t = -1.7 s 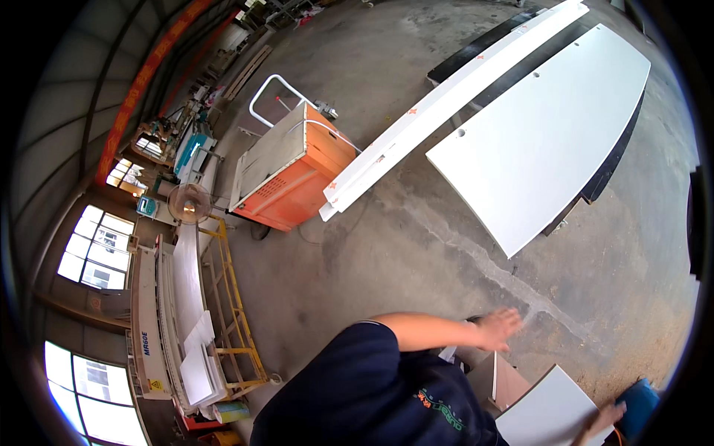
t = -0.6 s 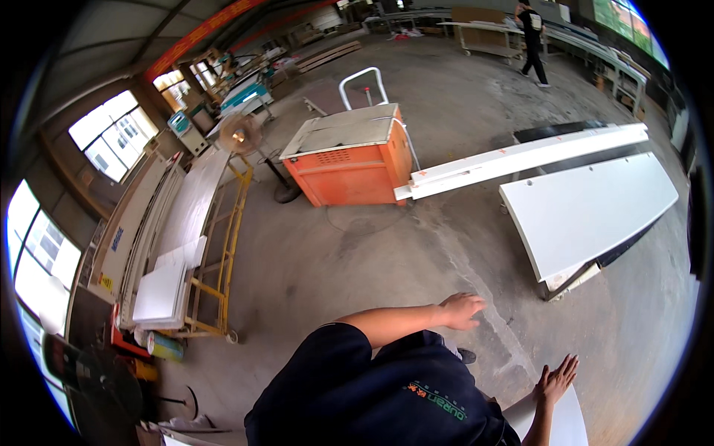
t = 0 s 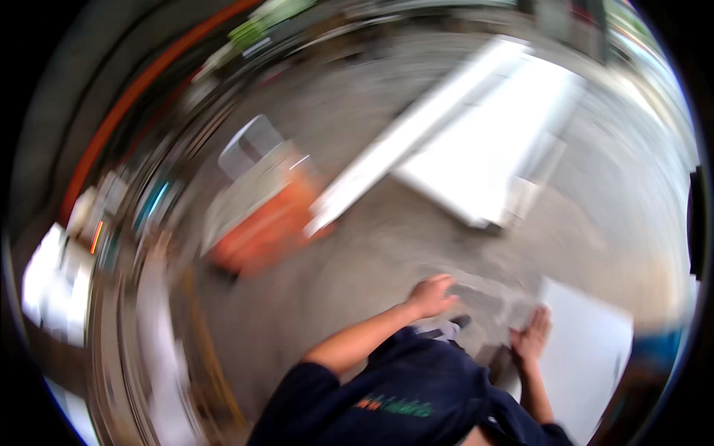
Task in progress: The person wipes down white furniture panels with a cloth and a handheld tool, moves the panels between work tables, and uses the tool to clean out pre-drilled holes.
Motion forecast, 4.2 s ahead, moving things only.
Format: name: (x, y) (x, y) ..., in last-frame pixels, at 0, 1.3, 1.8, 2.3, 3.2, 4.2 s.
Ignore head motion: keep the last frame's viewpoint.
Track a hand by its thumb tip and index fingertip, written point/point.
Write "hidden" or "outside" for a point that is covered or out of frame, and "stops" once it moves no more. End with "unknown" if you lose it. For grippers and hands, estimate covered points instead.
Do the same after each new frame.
left hand: (452, 300)/(450, 282) (595, 296)/(606, 297) (605, 304)/(615, 293) (599, 314)/(608, 311) outside outside
right hand: (513, 331)/(538, 310) outside outside (523, 441)/outside outside outside

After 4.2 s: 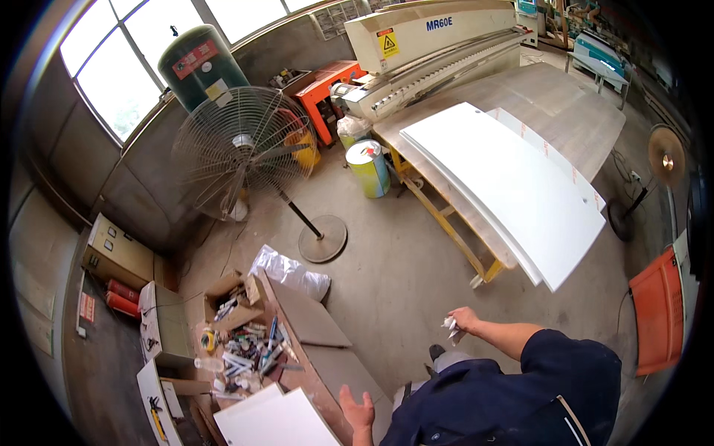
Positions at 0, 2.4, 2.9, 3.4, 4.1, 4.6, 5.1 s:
small white cloth: (453, 328) hidden hidden (375, 229) hidden hidden hidden

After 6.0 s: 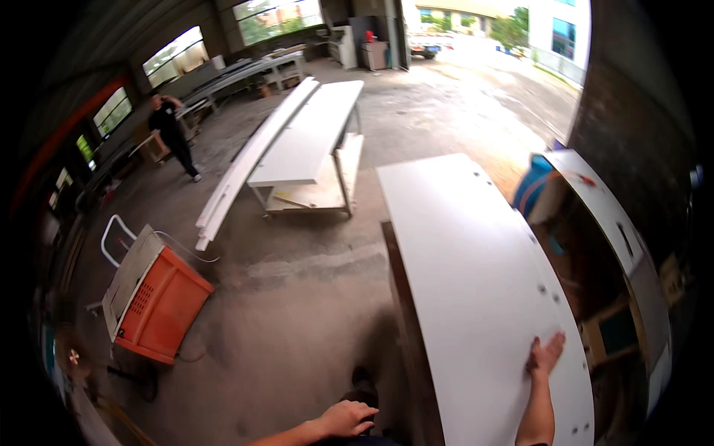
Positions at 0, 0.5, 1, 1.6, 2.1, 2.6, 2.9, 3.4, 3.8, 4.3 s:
left hand: (374, 423)/(378, 410) (356, 284)/(357, 273) (351, 249)/(348, 247) (360, 235)/(358, 238) (323, 263)/(321, 266) (320, 292)/(317, 292) (317, 344)/(313, 338) (323, 398)/(322, 388) outside/(331, 445) (418, 399)/(424, 392)
right hand: (537, 340)/(560, 333) (486, 227)/(499, 217) unknown

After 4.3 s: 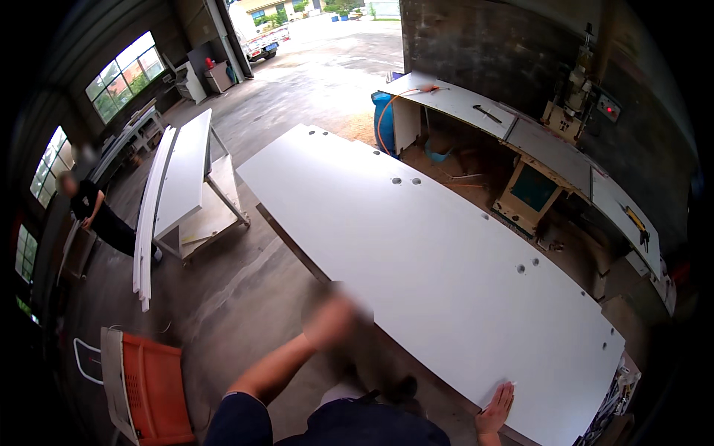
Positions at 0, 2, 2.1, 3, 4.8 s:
large white panel with orange PET-G lettering on one side: (424, 254) (424, 254) (424, 254) (424, 254) (390, 141)
left hand: (351, 319)/(353, 312) (356, 300)/(361, 286) (356, 300)/(360, 286) (355, 301)/(358, 288) (465, 117)/(446, 114)

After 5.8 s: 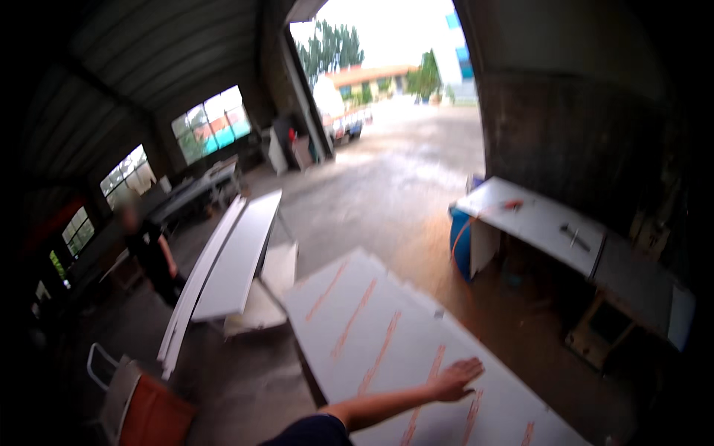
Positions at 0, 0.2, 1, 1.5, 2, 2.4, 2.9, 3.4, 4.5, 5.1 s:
large white panel with orange PET-G lettering on one side: (430, 385) (434, 398) (429, 376) (420, 357) hidden hidden hidden hidden hidden hidden
left hand: (470, 391)/(481, 369) (407, 414)/(408, 393) (314, 296)/(304, 287) (298, 293)/(296, 299) (296, 296)/(296, 304) (294, 297)/(294, 298) (254, 369)/(256, 371) (266, 346)/(266, 350) (412, 415)/(422, 400) outside
right hand: outside/(602, 438) outside (482, 400)/(506, 396) (301, 318)/(313, 301) (300, 291)/(305, 278) (319, 283)/(325, 269) (317, 291)/(332, 274) (362, 397)/(381, 391) outside unknown

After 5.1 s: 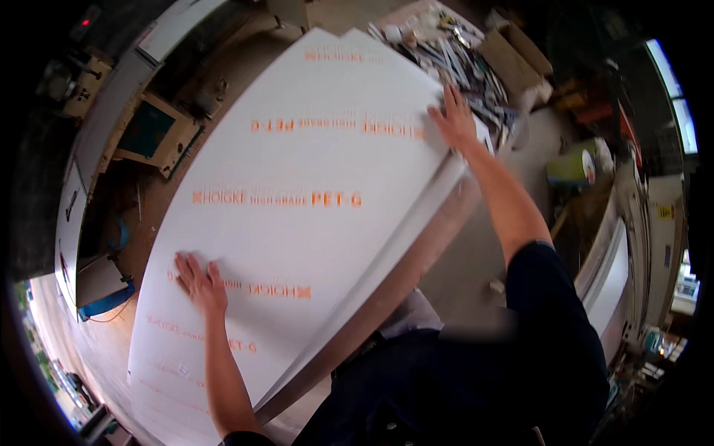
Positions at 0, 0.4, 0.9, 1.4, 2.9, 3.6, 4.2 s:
left hand: (210, 265)/(187, 256) (234, 205)/(207, 197) (235, 210)/(211, 201) (240, 206)/(220, 196) (203, 425)/(192, 422) (182, 444)/(180, 444) (163, 380)/(154, 374)
right hand: (430, 110)/(449, 87) (329, 79)/(336, 44) (409, 124)/(396, 80) (215, 171)/(203, 139) (141, 363)/(126, 345) (150, 349)/(141, 338) (248, 336)/(237, 314)

